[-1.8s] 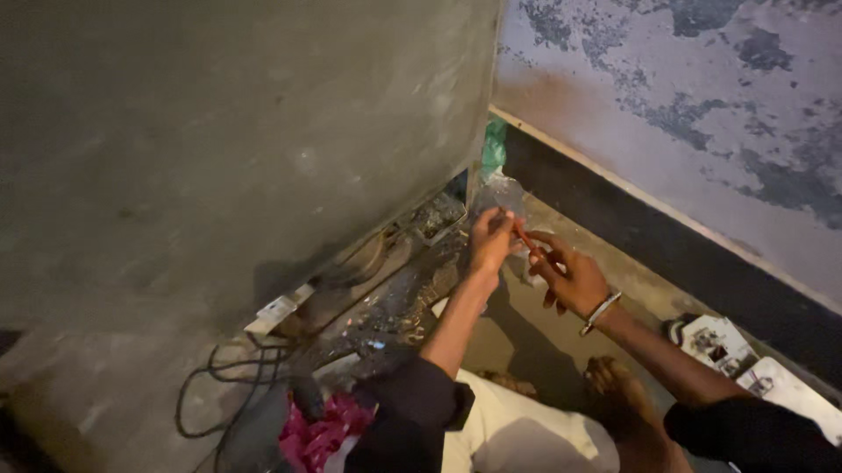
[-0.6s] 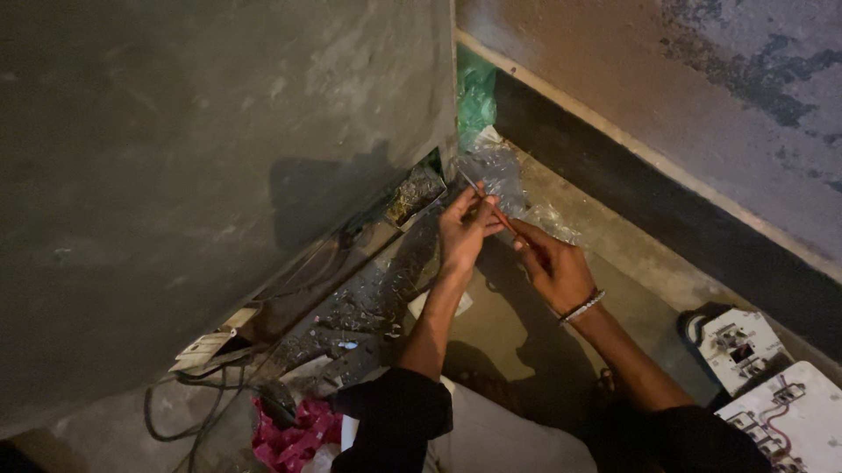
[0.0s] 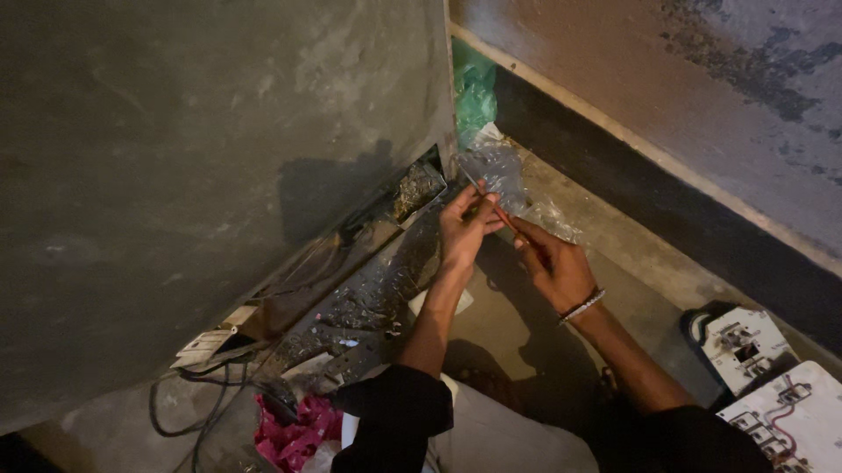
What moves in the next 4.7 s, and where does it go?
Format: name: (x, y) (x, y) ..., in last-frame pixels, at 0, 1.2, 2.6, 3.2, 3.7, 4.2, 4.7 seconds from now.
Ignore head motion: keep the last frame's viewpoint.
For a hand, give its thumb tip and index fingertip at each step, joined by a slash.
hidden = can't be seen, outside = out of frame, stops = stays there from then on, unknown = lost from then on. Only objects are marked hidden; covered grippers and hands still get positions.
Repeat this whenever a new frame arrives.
red-handled screwdriver: (500, 213) (525, 222) (510, 234) (503, 238) (499, 227) stops
left hand: (492, 197)/(486, 181) (493, 189)/(483, 178) (501, 203)/(491, 202) (511, 242)/(501, 223) (498, 220)/(485, 210) (495, 214)/(495, 210) (503, 225)/(498, 214)
right hand: (522, 246)/(515, 216) (549, 238)/(533, 213) (530, 265)/(523, 240) (519, 257)/(510, 244) (517, 250)/(508, 240) stops

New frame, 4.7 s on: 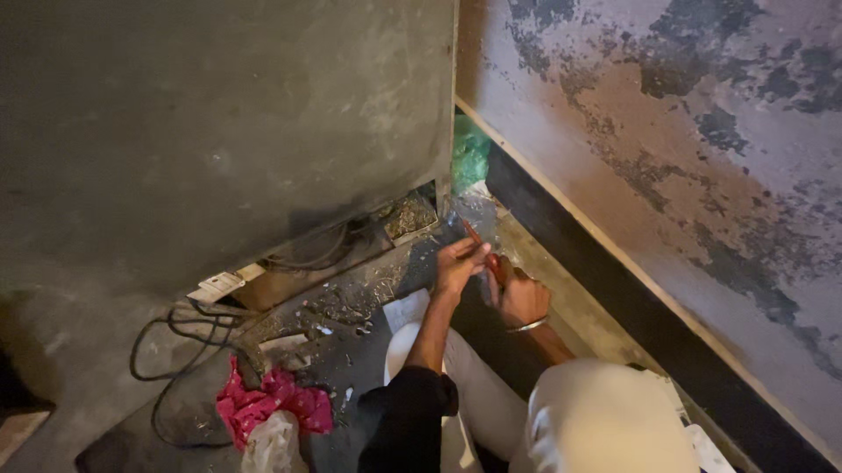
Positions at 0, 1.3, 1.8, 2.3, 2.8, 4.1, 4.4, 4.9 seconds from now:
left hand: (485, 249)/(483, 242) (478, 257)/(461, 238) (481, 250)/(473, 233) (488, 254)/(475, 227) (480, 257)/(472, 230) (486, 254)/(471, 232) (489, 261)/(473, 238) (487, 260)/(478, 250)
right hand: (493, 269)/(491, 260) (493, 263)/(489, 254) (504, 262)/(502, 248) (509, 264)/(500, 254) (508, 257)/(497, 253) (501, 275)/(493, 282) (505, 280)/(500, 279) (503, 285)/(500, 274)

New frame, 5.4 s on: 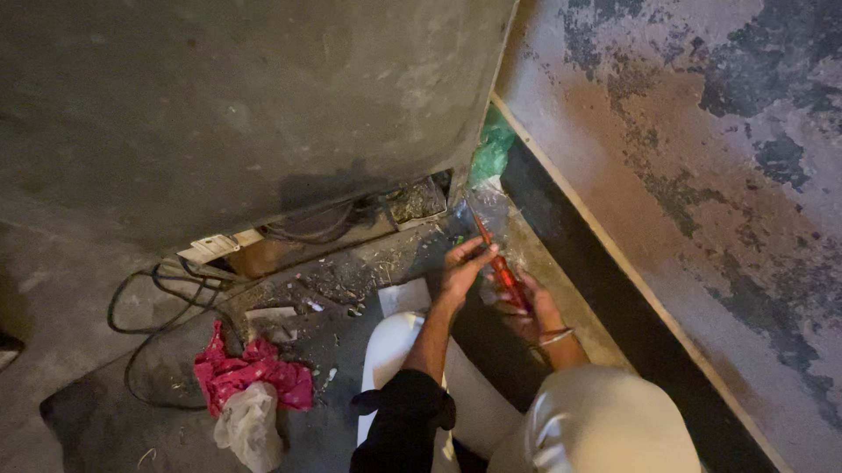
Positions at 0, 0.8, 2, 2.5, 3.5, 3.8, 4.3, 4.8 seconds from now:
red-handled screwdriver: (495, 254) (497, 245) (488, 251) (492, 244) (483, 274) (504, 277) (503, 291) (505, 303)
left hand: (494, 252)/(493, 240) (496, 247)/(495, 244) (488, 250)/(481, 232) (465, 222)/(457, 214) (442, 233)/(441, 224) (425, 244)/(432, 236) (427, 259)/(437, 256) (421, 258)/(426, 256)
right hand: (511, 271)/(501, 271) (502, 274)/(514, 254) (505, 273)/(502, 266) (507, 268)/(511, 259) (513, 308)/(508, 296) (547, 302)/(532, 292) (542, 323)/(543, 301) (546, 341)/(537, 311)

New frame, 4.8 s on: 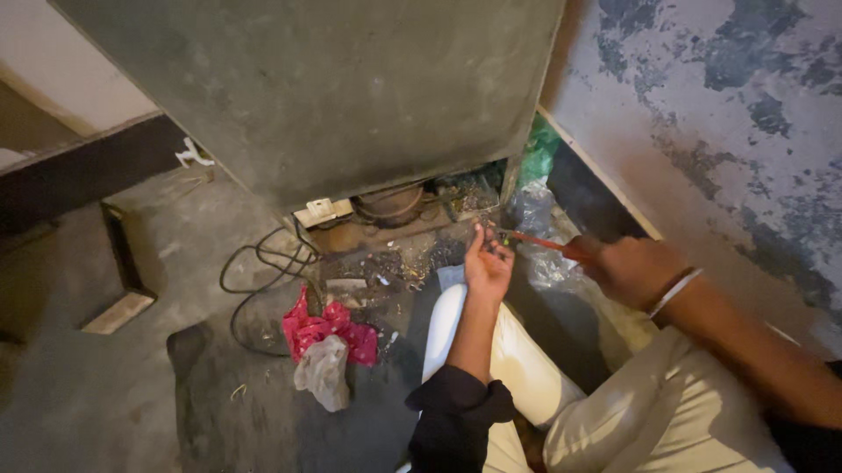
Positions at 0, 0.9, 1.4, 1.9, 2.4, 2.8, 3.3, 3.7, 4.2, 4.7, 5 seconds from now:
red-handled screwdriver: (549, 244) (556, 240) (553, 238) (544, 209) (536, 209) (537, 210) (537, 204) (535, 201) (537, 212) (540, 209) (537, 204)
left hand: (476, 228)/(480, 227) (479, 229)/(488, 228) (476, 230)/(482, 226) (528, 180)/(507, 166) (528, 185)/(503, 169) (527, 182)/(503, 167) (525, 177)/(502, 164) (519, 177)/(510, 162) (521, 191)/(527, 191) (534, 205)/(539, 197) (531, 204)/(536, 197)
right hand: (583, 272)/(575, 252) (584, 266)/(579, 244) (577, 262)/(569, 246) (553, 244)/(554, 216) (551, 250)/(553, 213) (545, 251)/(553, 216) (546, 227)/(560, 212) (545, 222)/(547, 229) (542, 228)/(552, 227) (550, 231)/(567, 216) (552, 237)/(545, 201)

